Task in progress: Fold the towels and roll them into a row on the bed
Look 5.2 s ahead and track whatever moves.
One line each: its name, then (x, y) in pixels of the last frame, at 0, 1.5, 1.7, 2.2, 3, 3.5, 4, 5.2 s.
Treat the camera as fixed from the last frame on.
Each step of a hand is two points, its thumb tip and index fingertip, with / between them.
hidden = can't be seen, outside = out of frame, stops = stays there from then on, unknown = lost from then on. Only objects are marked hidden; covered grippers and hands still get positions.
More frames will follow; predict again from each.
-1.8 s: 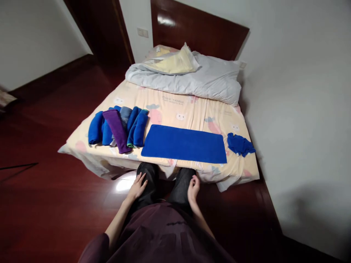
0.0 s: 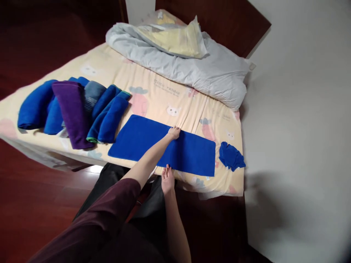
blue rectangular towel: (169, 148) (175, 166) (186, 171) (203, 179) (143, 240) (157, 150) (162, 126) (157, 148)
left hand: (178, 134)/(181, 132) (191, 130)/(189, 129) (195, 125)/(192, 124) (191, 119)/(188, 107) (62, 192)/(89, 157) (129, 108)/(129, 102) (119, 118)/(123, 109) (126, 157)/(123, 153)
right hand: (170, 170)/(169, 166) (197, 191)/(196, 185) (218, 196)/(215, 184) (256, 201)/(254, 186) (227, 221)/(226, 198) (204, 138)/(208, 133) (191, 148)/(196, 142) (171, 175)/(177, 175)

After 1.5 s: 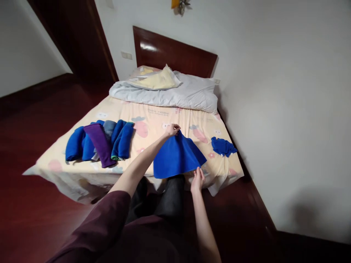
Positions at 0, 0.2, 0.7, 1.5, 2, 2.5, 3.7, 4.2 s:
blue rectangular towel: (178, 155) (185, 152) (192, 143) (168, 165) (163, 141) (162, 128) (162, 151) (162, 152)
left hand: (181, 129)/(180, 129) (182, 123)/(180, 123) (176, 114)/(174, 111) (133, 146)/(133, 141) (143, 120)/(141, 119) (137, 129)/(136, 126) (140, 165)/(137, 164) (144, 168)/(139, 166)
right hand: (198, 168)/(198, 167) (211, 161)/(209, 159) (224, 147)/(225, 143) (207, 154)/(208, 150) (189, 127)/(191, 125) (184, 138)/(187, 135) (178, 168)/(182, 166) (177, 169)/(182, 167)

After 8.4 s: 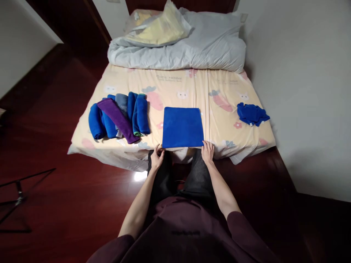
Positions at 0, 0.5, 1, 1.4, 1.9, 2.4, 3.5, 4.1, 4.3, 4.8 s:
left hand: (164, 151)/(160, 144) (164, 147)/(166, 142) (163, 147)/(166, 142) (164, 142)/(165, 141) (164, 141)/(165, 141) (163, 140)/(164, 141) (164, 140)/(163, 141) (164, 141)/(162, 140) (163, 142)/(165, 141) (168, 146)/(167, 140)
right hand: (204, 146)/(202, 141) (204, 145)/(198, 139) (205, 145)/(199, 140) (203, 143)/(201, 142) (201, 142)/(201, 141) (203, 139)/(202, 142) (203, 139)/(203, 142) (203, 140)/(204, 140) (205, 141)/(203, 141) (203, 144)/(201, 140)

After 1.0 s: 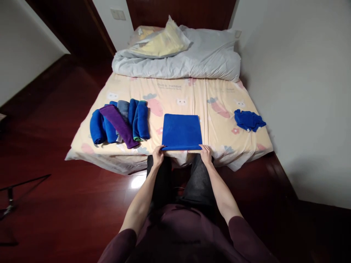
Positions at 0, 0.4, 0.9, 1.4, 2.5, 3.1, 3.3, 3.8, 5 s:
left hand: (162, 152)/(165, 147) (163, 148)/(164, 146) (163, 146)/(164, 146) (162, 145)/(163, 146) (163, 145)/(163, 146) (163, 146)/(162, 145) (163, 147)/(165, 146) (167, 152)/(166, 146) (160, 149)/(162, 146)

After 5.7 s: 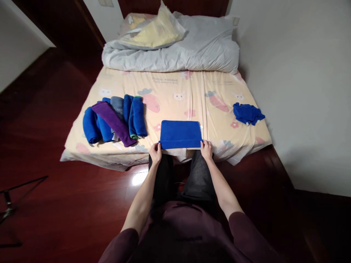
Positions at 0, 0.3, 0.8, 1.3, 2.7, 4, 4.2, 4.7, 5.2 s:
left hand: (159, 143)/(160, 144) (159, 143)/(160, 144) (160, 144)/(160, 144) (159, 144)/(160, 144) (166, 149)/(165, 141) (159, 144)/(159, 143) stops

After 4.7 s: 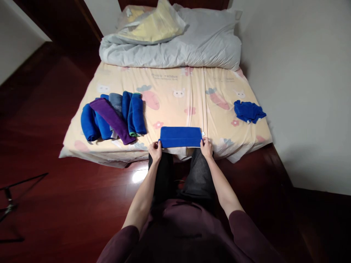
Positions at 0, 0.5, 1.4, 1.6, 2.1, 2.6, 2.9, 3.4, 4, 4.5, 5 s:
left hand: (159, 141)/(159, 143) (160, 142)/(159, 143) (161, 143)/(164, 140) (165, 144)/(164, 139) (166, 146)/(164, 139) (162, 144)/(163, 140) (161, 143)/(160, 141) (159, 140)/(159, 140) (160, 139)/(160, 140) (161, 137)/(160, 140) (161, 141)/(159, 146)

